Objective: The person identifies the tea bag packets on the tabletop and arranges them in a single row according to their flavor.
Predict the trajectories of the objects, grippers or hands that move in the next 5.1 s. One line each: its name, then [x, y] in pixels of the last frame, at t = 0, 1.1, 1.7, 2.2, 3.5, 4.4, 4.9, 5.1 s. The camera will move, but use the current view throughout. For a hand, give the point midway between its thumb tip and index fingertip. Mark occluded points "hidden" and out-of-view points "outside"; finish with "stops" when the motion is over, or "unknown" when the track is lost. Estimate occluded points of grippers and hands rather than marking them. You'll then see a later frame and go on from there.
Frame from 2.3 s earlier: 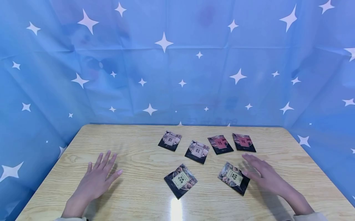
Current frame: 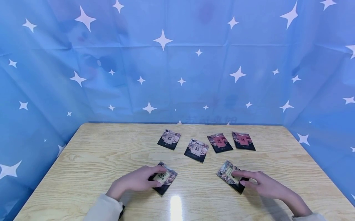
green-label tea packet: [163, 178] [117, 173] stops
green-label tea packet: [233, 177] [233, 177] [233, 176] [229, 178] [208, 176] [185, 172] [170, 171] [164, 171]
left hand: [169, 177] [123, 170] [121, 171] stops
right hand: [241, 178] [241, 179] [241, 179] [236, 177] [212, 179] [187, 175] [172, 174] [166, 174]

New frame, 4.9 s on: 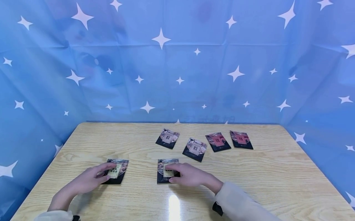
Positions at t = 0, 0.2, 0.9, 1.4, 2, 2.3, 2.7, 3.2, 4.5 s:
green-label tea packet: [169, 171] [163, 171] [147, 172] [143, 172] stops
right hand: [171, 174] [165, 174] [149, 175] [144, 175] [141, 175] [146, 170] [165, 155] [194, 146] [196, 150]

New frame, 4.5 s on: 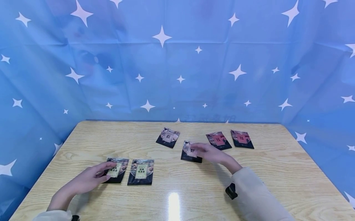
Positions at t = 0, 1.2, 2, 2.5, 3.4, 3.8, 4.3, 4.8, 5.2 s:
pale pink-label tea packet: [192, 152] [172, 171] [169, 171] stops
pale pink-label tea packet: [168, 138] [168, 138] [168, 138] [168, 138] [169, 139] [180, 142] [194, 147] stops
right hand: [197, 149] [175, 170] [173, 171] [176, 153] [177, 148] [190, 152] [205, 157] [202, 145] [200, 145]

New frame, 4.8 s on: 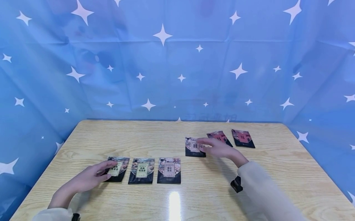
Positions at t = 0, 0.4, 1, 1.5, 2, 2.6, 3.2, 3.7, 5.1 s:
pale pink-label tea packet: [195, 147] [195, 147] [198, 154] [197, 166] [196, 171] stops
right hand: [202, 145] [200, 145] [204, 153] [203, 164] [202, 170] [203, 170] [212, 155] [224, 145] [227, 147]

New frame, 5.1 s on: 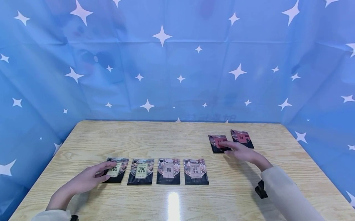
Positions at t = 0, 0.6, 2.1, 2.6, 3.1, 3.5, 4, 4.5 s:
red-label tea packet: [220, 144] [221, 153] [222, 171] stops
right hand: [227, 148] [228, 159] [230, 179] [230, 178] [237, 167] [248, 150] [249, 143] [247, 140]

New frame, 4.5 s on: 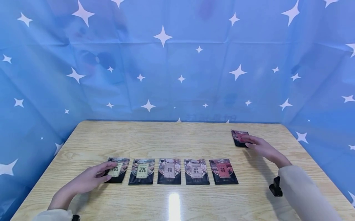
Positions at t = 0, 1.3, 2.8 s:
red-label tea packet: [242, 139] [245, 147] [249, 163]
right hand: [248, 140] [253, 152] [256, 166]

